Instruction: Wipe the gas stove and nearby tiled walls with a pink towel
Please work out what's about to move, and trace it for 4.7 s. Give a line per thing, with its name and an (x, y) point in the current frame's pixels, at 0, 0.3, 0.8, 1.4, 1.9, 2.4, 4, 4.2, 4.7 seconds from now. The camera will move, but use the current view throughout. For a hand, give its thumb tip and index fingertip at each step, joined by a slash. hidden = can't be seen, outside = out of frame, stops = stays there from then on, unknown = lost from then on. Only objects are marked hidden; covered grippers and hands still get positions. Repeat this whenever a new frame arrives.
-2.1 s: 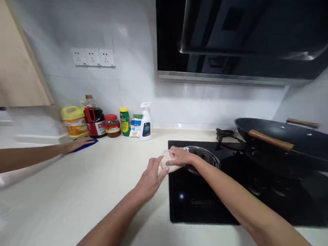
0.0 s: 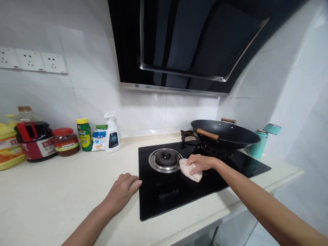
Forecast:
pink towel: (190, 170) (191, 170) (205, 158) (235, 179) (225, 185) (224, 181) (197, 159) (192, 161) (177, 181)
left hand: (141, 181)/(141, 183) (140, 181)/(140, 184) (141, 183)/(140, 183) (142, 187)/(140, 185) stops
right hand: (190, 176)/(188, 169) (192, 180)/(187, 170) (204, 155)/(206, 155) (226, 172)/(229, 170) (213, 168)/(217, 173) (211, 162)/(207, 162) (188, 153)/(187, 150) (186, 158)/(184, 154) (170, 181)/(166, 176)

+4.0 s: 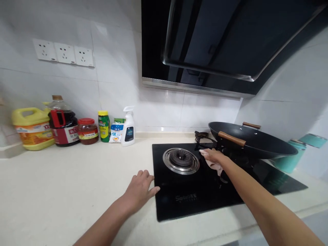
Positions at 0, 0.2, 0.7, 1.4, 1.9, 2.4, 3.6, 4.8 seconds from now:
pink towel: (214, 163) (208, 164) (194, 183) (200, 189) (198, 174) (180, 201) (266, 192) (220, 159)
left hand: (158, 186)/(155, 183) (157, 186)/(154, 183) (157, 185)/(153, 182) (157, 183)/(154, 183) (157, 184)/(154, 182) (155, 177)/(154, 184) (158, 178)/(155, 182) (156, 179)/(152, 182)
right hand: (203, 155)/(202, 152) (202, 160)/(199, 155) (186, 182)/(181, 176) (212, 167)/(206, 155) (194, 165)/(198, 155) (167, 206)/(171, 176) (262, 182)/(257, 173) (219, 158)/(215, 152)

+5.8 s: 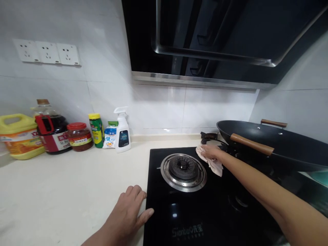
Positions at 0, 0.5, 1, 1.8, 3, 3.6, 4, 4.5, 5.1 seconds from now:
pink towel: (210, 159) (172, 151) (151, 165) outside outside outside outside (300, 235) (303, 207)
left hand: (152, 209)/(147, 205) (150, 210)/(146, 205) (136, 184)/(138, 176) (141, 188)/(146, 187) (145, 191)/(147, 192) (147, 198)/(148, 200) (146, 196)/(145, 200) (146, 197)/(147, 199) (151, 199)/(149, 204)
right hand: (199, 153)/(201, 149) (173, 152)/(168, 146) (149, 171)/(143, 163) outside/(160, 222) outside/(163, 238) outside/(237, 238) outside (296, 230)/(288, 210) (291, 197)/(287, 190)

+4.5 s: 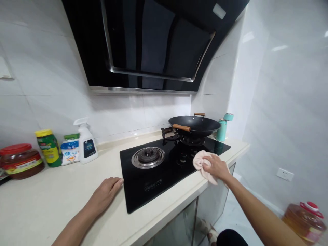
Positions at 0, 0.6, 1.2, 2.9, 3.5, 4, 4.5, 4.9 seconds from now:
pink towel: (207, 166) (210, 155) (200, 152) (150, 147) (150, 147) (130, 160) (139, 177) (159, 170)
left hand: (123, 179)/(124, 184) (127, 180)/(126, 187) (126, 179)/(126, 182) (130, 184)/(131, 184) (130, 187)/(131, 185) (127, 185)/(129, 186) stops
right hand: (205, 164)/(203, 158) (205, 152)/(205, 149) (197, 150)/(195, 147) (153, 149)/(147, 148) (144, 145)/(146, 140) (122, 157)/(128, 160) (138, 178)/(145, 174) (162, 167)/(158, 166)

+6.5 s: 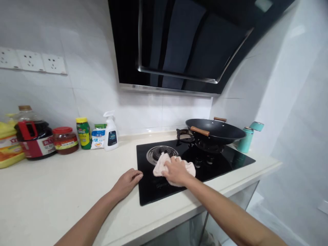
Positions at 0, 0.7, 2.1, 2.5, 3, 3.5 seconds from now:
pink towel: (173, 169) (172, 187) (188, 200) (119, 227) (147, 219) (201, 195)
left hand: (142, 175)/(143, 176) (161, 178)/(158, 172) (207, 213)/(191, 192) (128, 227)/(118, 215) (163, 211)/(152, 205) (224, 213)/(207, 188)
right hand: (162, 172)/(165, 166) (156, 198)/(152, 179) (207, 167)/(208, 176) stops

